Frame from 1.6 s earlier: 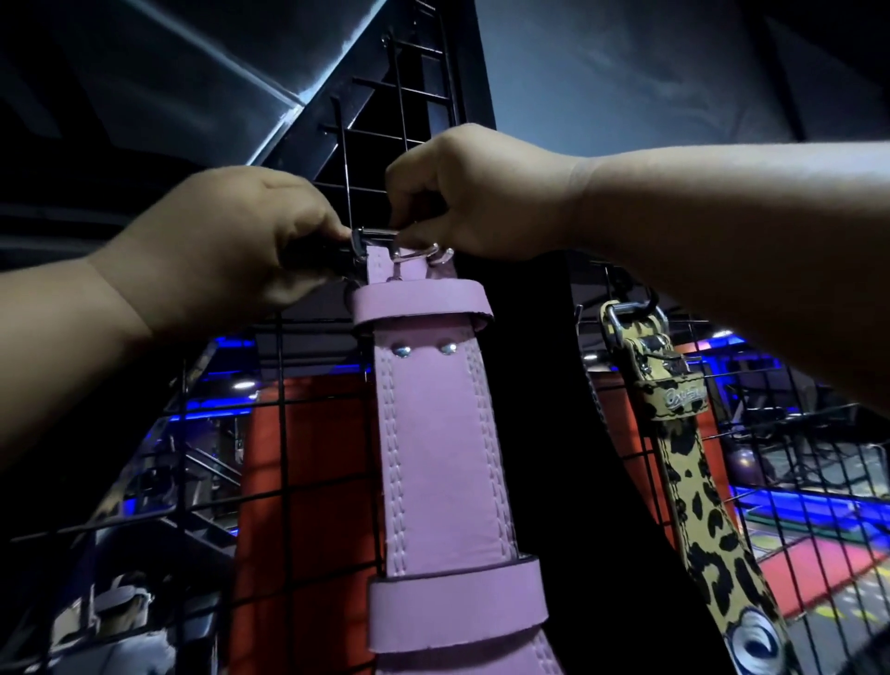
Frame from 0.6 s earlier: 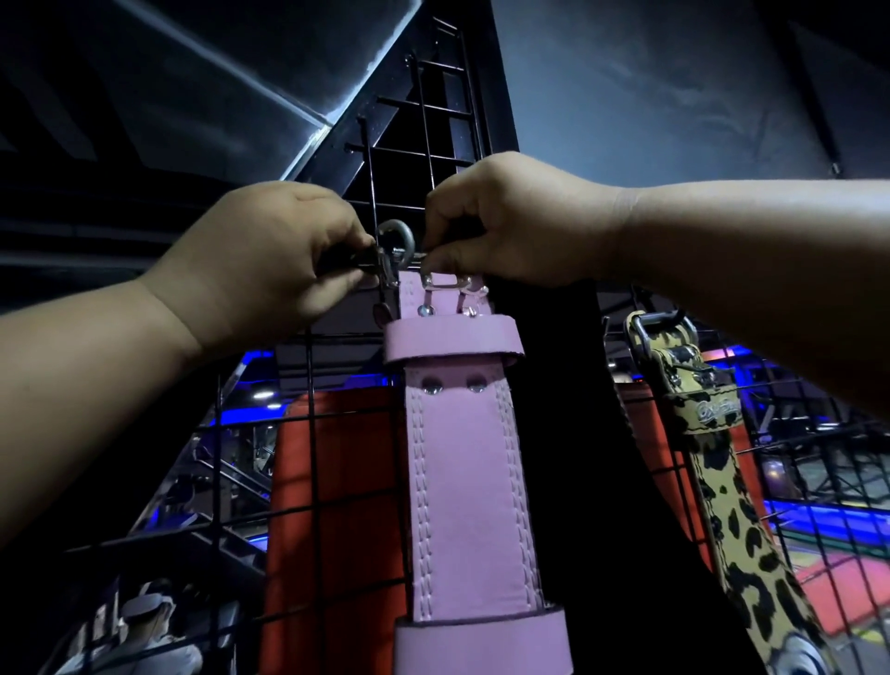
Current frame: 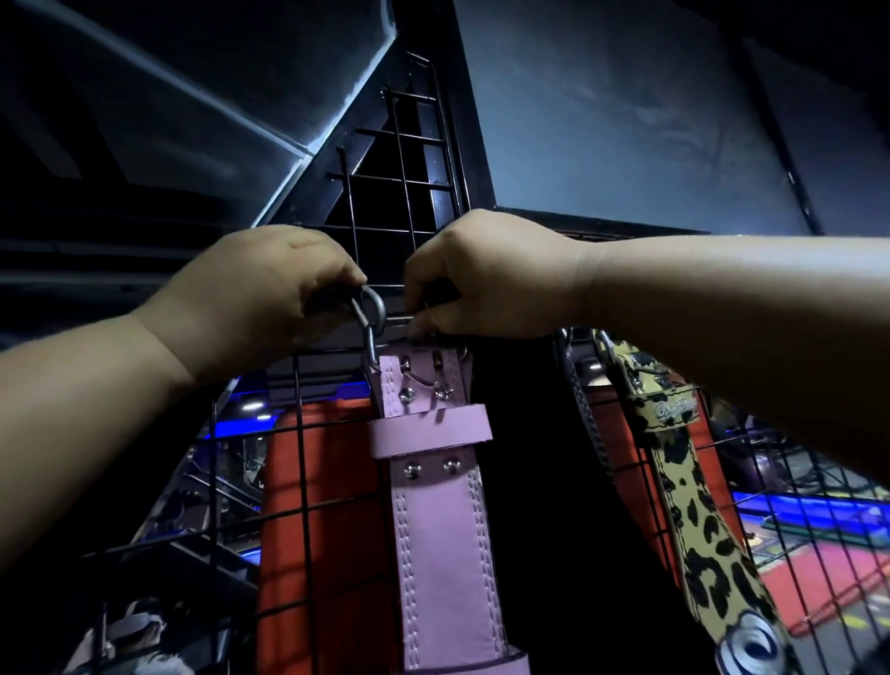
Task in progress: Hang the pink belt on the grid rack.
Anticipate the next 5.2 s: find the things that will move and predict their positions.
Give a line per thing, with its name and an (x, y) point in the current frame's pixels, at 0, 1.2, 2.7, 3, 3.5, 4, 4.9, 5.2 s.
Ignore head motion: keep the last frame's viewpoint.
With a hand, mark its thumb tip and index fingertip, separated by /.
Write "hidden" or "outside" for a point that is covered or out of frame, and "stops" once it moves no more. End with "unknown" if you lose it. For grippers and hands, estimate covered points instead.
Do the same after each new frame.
pink leather weightlifting belt: (442, 529) (414, 614) outside outside outside outside outside outside
left hand: (354, 309)/(350, 281) (372, 394)/(344, 330) (348, 487)/(312, 419) (351, 581)/(268, 494) outside outside outside outside
right hand: (411, 322)/(414, 306) (414, 340)/(403, 321) (372, 450)/(365, 365) (388, 570)/(401, 440) outside/(404, 628) outside outside outside

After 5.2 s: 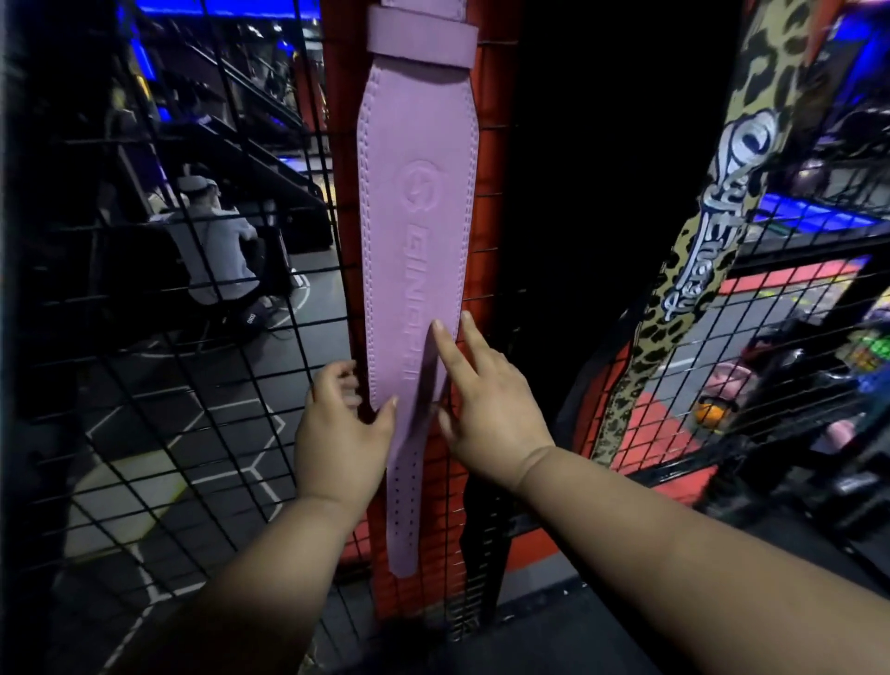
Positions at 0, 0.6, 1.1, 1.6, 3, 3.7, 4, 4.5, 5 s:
pink leather weightlifting belt: (416, 244) (561, 49) stops
black padded fabric weightlifting belt: (591, 223) (591, 223) (592, 202) (534, 140) (590, 123) (644, 108) (670, 118) (676, 112) (632, 111)
left hand: (397, 398)/(358, 369) (627, 304)/(601, 251) (655, 280)/(632, 223) (539, 296)/(556, 258) (664, 138)/(656, 93) outside/(656, 87) outside/(656, 136) outside outside
right hand: (440, 405)/(440, 317) (657, 325)/(638, 283) (679, 313)/(663, 254) (651, 178)/(623, 139) (682, 53)/(661, 43) outside/(730, 73) (850, 23)/(740, 151) outside/(784, 81) outside

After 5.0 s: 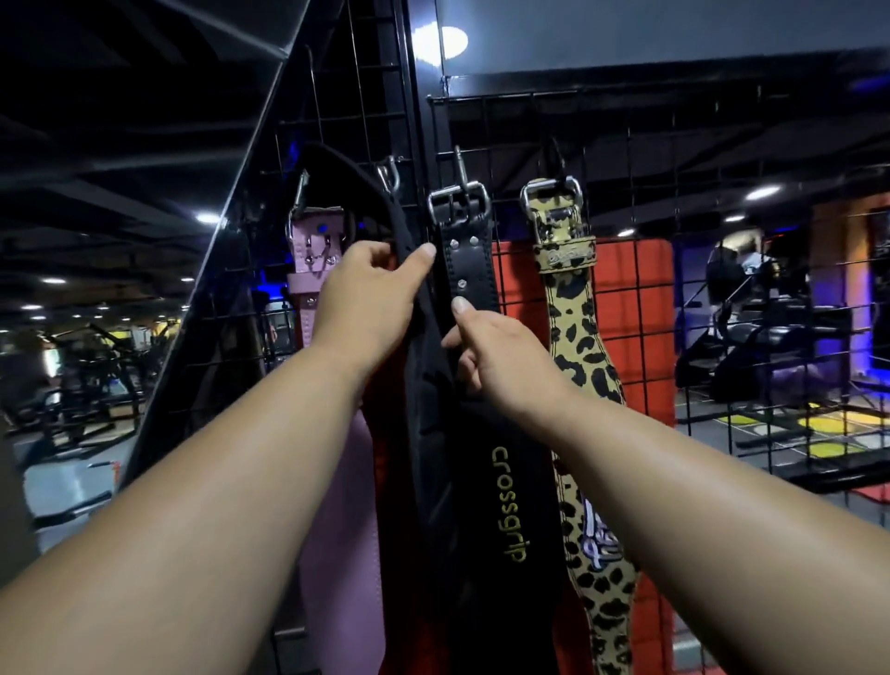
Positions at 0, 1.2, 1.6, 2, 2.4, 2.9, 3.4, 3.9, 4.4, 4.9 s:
black padded fabric weightlifting belt: (434, 431) (420, 409) (415, 409) (419, 402) (417, 394) (406, 379) (408, 377) (410, 373) (419, 369) (433, 363)
left hand: (430, 238)/(407, 257) (392, 220)/(397, 233) (368, 202)/(364, 226) (365, 188)/(296, 142) (377, 194)/(307, 131) (360, 201)/(327, 143) (377, 189)/(354, 123) (373, 186)/(361, 126) (372, 179)/(343, 130) (369, 187)/(333, 145)
right hand: (454, 295)/(444, 348) (396, 172)/(397, 225) (373, 179)/(386, 219) (369, 182)/(394, 212) (406, 171)/(384, 162) (402, 151)/(393, 145) (396, 171)/(386, 159) (396, 156)/(384, 154) (394, 157)/(385, 152) (389, 157)/(384, 149)

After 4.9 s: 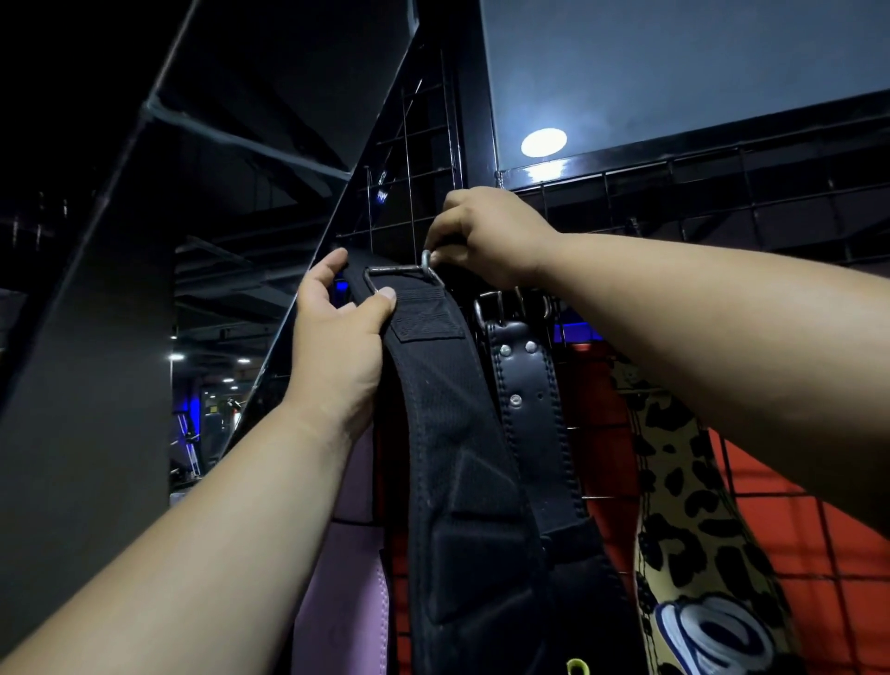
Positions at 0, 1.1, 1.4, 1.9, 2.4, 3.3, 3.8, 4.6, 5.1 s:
black padded fabric weightlifting belt: (469, 508) (421, 526) (415, 525) (422, 524) (420, 528) (431, 528) (425, 533) (438, 547) (436, 547)
left hand: (392, 294)/(353, 255) (367, 320)/(325, 274) (364, 320)/(325, 273) (376, 326)/(332, 279) (373, 322)/(332, 289) (386, 334)/(331, 287) (381, 341)/(323, 287) (406, 371)/(361, 324) (400, 371)/(351, 314)
right hand: (427, 259)/(427, 251) (412, 271)/(402, 256) (425, 268)/(418, 263) (413, 266)/(403, 256) (408, 277)/(383, 264) (420, 299)/(424, 281) (409, 312)/(408, 279) (439, 350)/(436, 279) (421, 343)/(443, 289)

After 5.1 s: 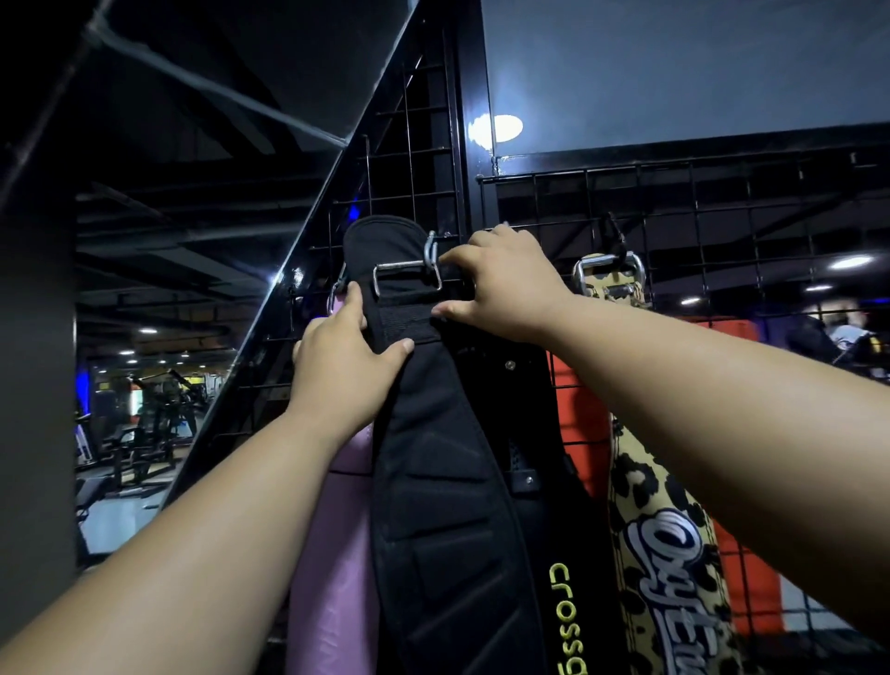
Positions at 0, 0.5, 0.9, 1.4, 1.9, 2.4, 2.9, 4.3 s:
pink leather weightlifting belt: (338, 557) (338, 557) (339, 515) (337, 508) (329, 496) (325, 501) (331, 496) (368, 646)
black padded fabric weightlifting belt: (445, 487) (446, 479) (443, 479) (434, 475) (431, 471) (430, 473) (435, 470) (442, 538)
left hand: (415, 335)/(360, 281) (405, 336)/(363, 279) (336, 320)/(313, 287) (356, 308)/(326, 267) (335, 302)/(312, 262) (307, 314)/(300, 280) (309, 304)/(294, 272) (409, 493)/(381, 470)
right hand: (431, 310)/(447, 262) (423, 294)/(447, 269) (407, 299)/(429, 237) (385, 308)/(403, 260) (382, 308)/(408, 264) (379, 310)/(407, 265) (384, 308)/(408, 261) (433, 472)/(442, 399)

